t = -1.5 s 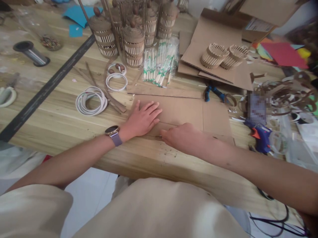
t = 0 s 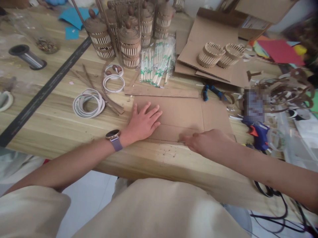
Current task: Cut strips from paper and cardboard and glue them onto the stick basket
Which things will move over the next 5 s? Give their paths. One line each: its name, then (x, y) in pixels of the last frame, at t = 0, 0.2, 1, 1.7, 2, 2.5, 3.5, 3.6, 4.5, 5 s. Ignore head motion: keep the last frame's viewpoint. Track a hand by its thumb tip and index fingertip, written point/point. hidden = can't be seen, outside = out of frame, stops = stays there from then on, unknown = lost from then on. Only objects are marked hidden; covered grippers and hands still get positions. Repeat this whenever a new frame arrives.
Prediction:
yellow and black utility knife: hidden hidden hidden (192, 136) (195, 137) (205, 142) hidden hidden hidden hidden

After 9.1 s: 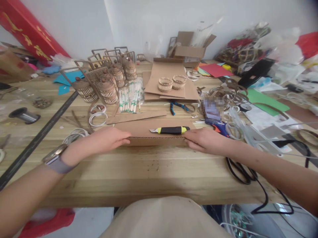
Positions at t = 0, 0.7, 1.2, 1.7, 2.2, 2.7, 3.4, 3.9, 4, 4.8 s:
flat cardboard sheet: (157, 132) (153, 132) (154, 132) (149, 140) (147, 140) (150, 139) (152, 137) (154, 136) stops
yellow and black utility knife: (170, 130) (170, 130) (170, 130) (170, 130) (183, 134) (218, 174) (237, 176) (235, 174) (234, 176) (226, 167)
right hand: (185, 140)/(185, 144) (180, 141)/(175, 140) (175, 146)/(176, 145) (174, 151)/(171, 145) (185, 132)/(178, 134) (221, 175)/(214, 175) (230, 180)/(225, 168) (237, 180)/(225, 167) (236, 181)/(223, 167) (226, 172)/(220, 160)

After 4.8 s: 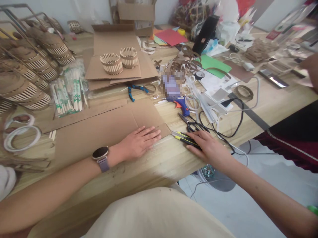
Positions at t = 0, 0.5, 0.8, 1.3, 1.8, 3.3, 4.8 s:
flat cardboard sheet: (113, 134) (113, 135) (112, 141) (112, 141) (110, 138) (111, 138) (108, 130)
yellow and black utility knife: (188, 140) (183, 143) (181, 138) (174, 146) (166, 134) (155, 152) (138, 151)
left hand: (152, 147)/(161, 137) (151, 145)/(158, 132) (132, 152)/(141, 139) (133, 152)/(142, 142) (133, 140)/(140, 130) (128, 144)/(136, 133) (100, 151)/(110, 139)
right hand: (188, 145)/(184, 134) (182, 148)/(179, 137) (180, 143)/(177, 133) (173, 150)/(170, 139) (166, 138)/(164, 129) (157, 155)/(152, 143) (139, 156)/(137, 143)

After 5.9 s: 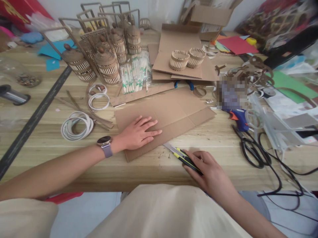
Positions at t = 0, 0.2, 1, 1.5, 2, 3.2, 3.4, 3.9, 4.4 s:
flat cardboard sheet: (160, 120) (161, 120) (165, 119) (166, 119) (167, 119) (162, 121) (157, 124) (156, 122) (153, 109)
yellow and black utility knife: (184, 159) (178, 156) (161, 167) (154, 165) (154, 166) (189, 153) (207, 153) (205, 158) (190, 159)
right hand: (185, 162)/(179, 148) (180, 163)/(174, 149) (165, 169)/(158, 157) (160, 171)/(153, 160) (160, 171)/(152, 160) (187, 157)/(181, 151) (204, 148)/(201, 154) (206, 156)/(194, 144) (197, 159)/(196, 161)

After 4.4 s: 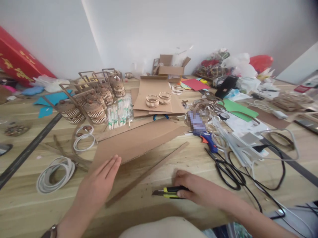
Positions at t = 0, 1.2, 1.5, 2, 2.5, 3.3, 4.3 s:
flat cardboard sheet: (137, 142) (145, 145) stops
yellow and black utility knife: (173, 192) (169, 190) (170, 171) (162, 140) stops
narrow cardboard strip: (148, 173) (143, 127) (149, 121) (174, 126) (178, 126) (184, 126) (191, 117)
small round stick basket: (152, 101) (152, 101) (152, 101) (152, 101) (152, 101) (154, 99) (148, 186)
small round stick basket: (164, 98) (164, 98) (164, 98) (164, 98) (164, 98) (166, 98) (173, 178)
left hand: (106, 175)/(122, 162) (126, 171)/(129, 176) (132, 169)/(138, 170) (151, 176)/(157, 178) (140, 180)/(145, 175) (165, 102)/(163, 98) (132, 173)/(131, 161)
right hand: (178, 191)/(177, 194) (176, 201)/(167, 185) (169, 172)/(165, 166) (155, 158)/(154, 160) unknown

